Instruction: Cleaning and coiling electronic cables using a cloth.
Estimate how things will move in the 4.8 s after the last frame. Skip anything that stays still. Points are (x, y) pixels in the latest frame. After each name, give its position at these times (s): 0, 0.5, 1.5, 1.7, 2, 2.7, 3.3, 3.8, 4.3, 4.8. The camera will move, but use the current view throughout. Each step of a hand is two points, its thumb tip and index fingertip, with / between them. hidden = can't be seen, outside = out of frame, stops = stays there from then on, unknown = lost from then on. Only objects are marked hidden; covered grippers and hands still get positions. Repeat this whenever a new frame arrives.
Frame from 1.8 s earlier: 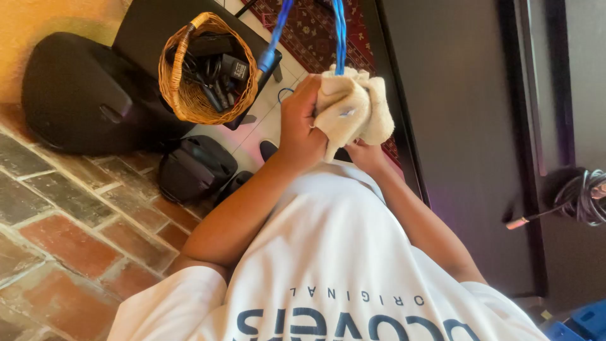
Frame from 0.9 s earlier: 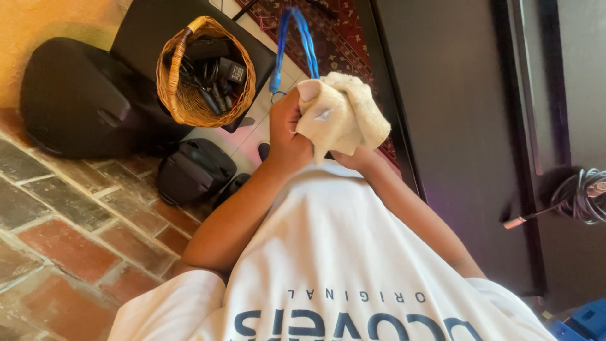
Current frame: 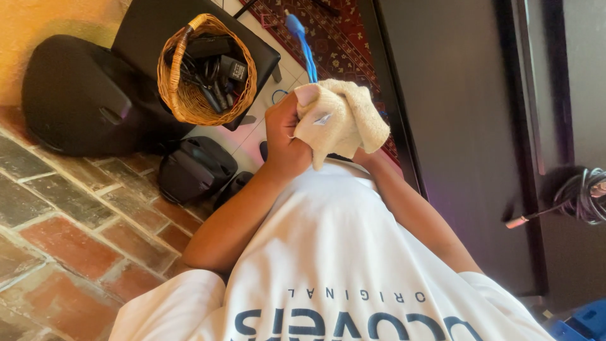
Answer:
cream cleaning cloth: (339, 118) (336, 118) (340, 111) (344, 119) (356, 120) (370, 133) (375, 148) (372, 133) (371, 132) (352, 144)
blue audio cable: (308, 55) (309, 60) (330, 50) (354, 64) (365, 67) (387, 73) (444, 66) (428, 47) (412, 68) (428, 65)
left hand: (327, 115)/(326, 98) (322, 111)/(315, 96) (333, 95)/(334, 75) (343, 103)/(345, 80) (347, 111)/(352, 90) (376, 114)/(378, 97) (387, 134)/(383, 121) (382, 105)/(381, 104) (379, 115)/(375, 105) (359, 131)/(358, 124)
right hand: (317, 131)/(326, 92) (320, 128)/(331, 94) (394, 80)/(364, 55) (361, 77)/(334, 82) (371, 72)/(345, 70) (404, 63)/(382, 80) (542, 19)/(509, 25) (389, 81)/(380, 86) (439, 40)/(424, 59) (514, 23)/(493, 32)

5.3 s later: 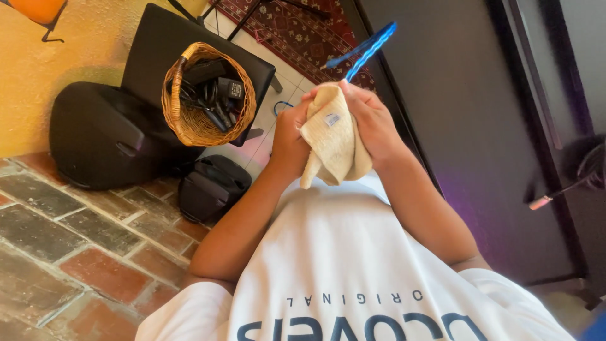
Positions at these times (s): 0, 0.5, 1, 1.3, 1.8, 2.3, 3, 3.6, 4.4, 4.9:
cream cleaning cloth: (333, 134) (324, 166) (315, 135) (319, 141) (318, 165) (326, 187) (327, 150) (330, 144) (326, 164) (322, 152)
blue audio cable: (367, 55) (368, 86) (330, 63) (335, 54) (349, 75) (362, 81) (350, 72) (356, 43) (349, 83) (342, 66)
left hand: (330, 121)/(331, 117) (327, 154)/(325, 146) (313, 109)/(317, 116) (318, 123)/(319, 119) (319, 151)/(319, 149) (334, 168)/(327, 170) (326, 132)/(325, 125) (331, 130)/(327, 127) (327, 149)/(328, 143) (321, 137)/(321, 134)
right hand: (344, 84)/(313, 94) (409, 35)/(394, 52) (318, 85)/(291, 101) (336, 65)/(319, 84) (375, 30)/(367, 42) (398, 20)/(387, 28) (327, 101)/(316, 101) (350, 46)/(347, 54) (366, 53)/(342, 59) (339, 73)/(330, 88)

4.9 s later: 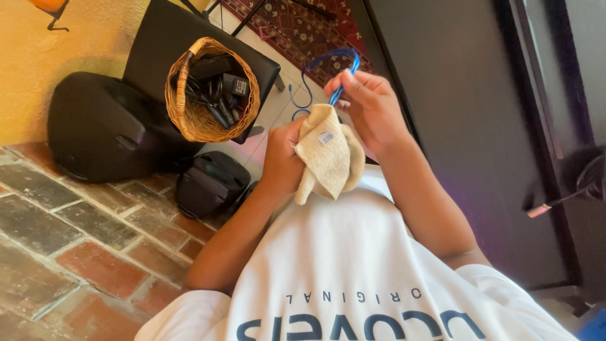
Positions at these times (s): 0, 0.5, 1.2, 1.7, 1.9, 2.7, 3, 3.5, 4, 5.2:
cream cleaning cloth: (328, 153) (336, 158) (340, 163) (333, 154) (332, 150) (336, 141) (330, 131) (335, 150) (339, 164) (328, 149)
blue audio cable: (351, 66) (357, 80) (383, 85) (349, 71) (351, 74) (366, 64) (356, 59) (365, 80) (375, 88) (322, 83)
left hand: (327, 138)/(327, 135) (339, 145)/(340, 134) (348, 153)/(343, 143) (335, 126)/(337, 124) (336, 128)/(336, 123) (337, 129)/(336, 125) (332, 118)/(332, 113) (342, 143)/(342, 130) (345, 162)/(343, 150) (324, 134)/(322, 138)
right hand: (348, 73)/(338, 88) (378, 46)/(369, 61) (421, 36)/(403, 42) (329, 107)/(322, 114) (339, 97)/(329, 111) (354, 79)/(332, 95) (335, 83)/(316, 92) (387, 38)/(381, 55) (408, 30)/(408, 44) (326, 101)/(316, 85)

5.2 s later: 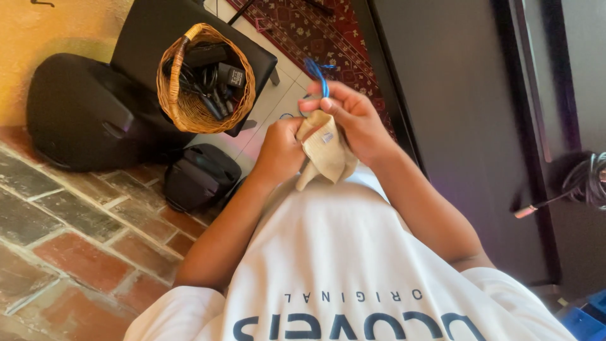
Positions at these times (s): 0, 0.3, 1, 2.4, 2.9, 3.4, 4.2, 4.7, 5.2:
cream cleaning cloth: (326, 148) (321, 142) (326, 150) (336, 141) (346, 155) (345, 156) (348, 147) (348, 162) (324, 169)
blue audio cable: (322, 81) (320, 80) (364, 77) (385, 47) (391, 79) (422, 89) (400, 58) (407, 90) (408, 100)
left hand: (323, 133)/(320, 136) (319, 122)/(318, 129) (330, 135)/(326, 136) (339, 117)/(334, 127) (353, 137)/(340, 146) (350, 136)/(337, 146) (358, 126)/(349, 129) (359, 146)/(336, 154) (333, 155)/(322, 155)
right hand: (326, 100)/(316, 82) (323, 97)/(308, 102) (401, 26)/(392, 27) (372, 50)/(357, 71) (438, 20)/(422, 36) (472, 27)/(439, 22) (387, 75)/(365, 81) (444, 47)/(430, 57) (477, 50)/(468, 54)

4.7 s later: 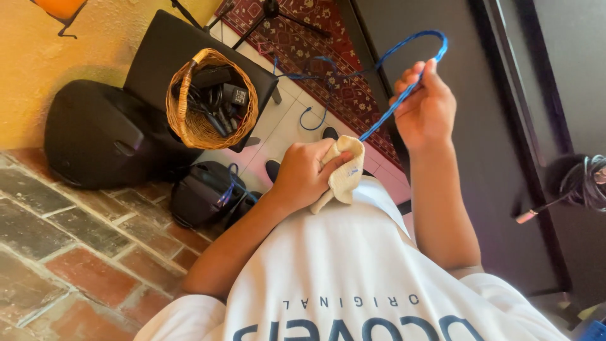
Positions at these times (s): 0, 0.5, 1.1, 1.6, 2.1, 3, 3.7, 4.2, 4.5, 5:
cream cleaning cloth: (344, 171) (321, 179) (290, 186) (325, 161) (333, 162) (327, 170) (330, 167) (329, 185) (334, 175) (338, 179)
blue audio cable: (398, 102) (401, 112) (388, 127) (394, 85) (391, 70) (372, 108) (373, 84) (396, 117) (367, 123) (388, 114)
left hand: (353, 157)/(332, 164) (328, 165)/(318, 166) (294, 172)/(290, 168) (325, 143)/(325, 136) (335, 149)/(326, 150) (329, 158)/(317, 158) (334, 153)/(327, 152) (334, 174)/(324, 173) (340, 162)/(331, 160) (341, 164)/(337, 169)
right hand: (431, 62)/(419, 71) (466, 63)/(458, 67) (487, 78)/(481, 79) (344, 128)/(322, 119) (375, 89)/(362, 95) (412, 67)/(389, 82) (365, 94)/(350, 116) (453, 54)/(433, 65) (400, 88)/(371, 104) (392, 91)/(377, 99)

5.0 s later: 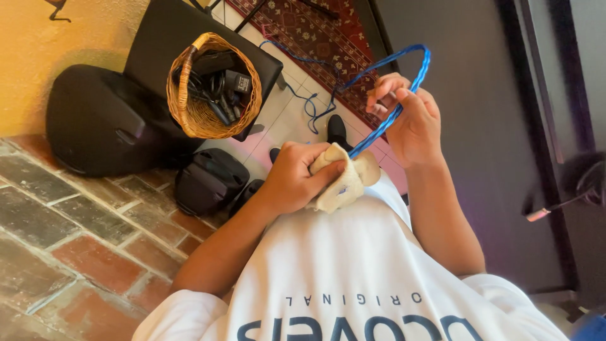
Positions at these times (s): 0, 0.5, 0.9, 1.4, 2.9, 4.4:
cream cleaning cloth: (342, 179) (344, 163) (338, 170) (331, 170) (291, 160) (510, 88)
blue audio cable: (396, 113) (366, 90) (390, 110) (400, 105) (390, 100) (513, 137)
left hand: (345, 164)/(341, 168) (345, 141)/(343, 147) (343, 157)/(337, 156) (333, 157)/(329, 154) (274, 156)/(279, 148) (535, 61)/(497, 68)
right hand: (401, 88)/(385, 96) (346, 118)/(317, 129) (438, 64)/(413, 80) (472, 56)/(454, 69) (373, 111)/(370, 118) (483, 146)/(479, 147)

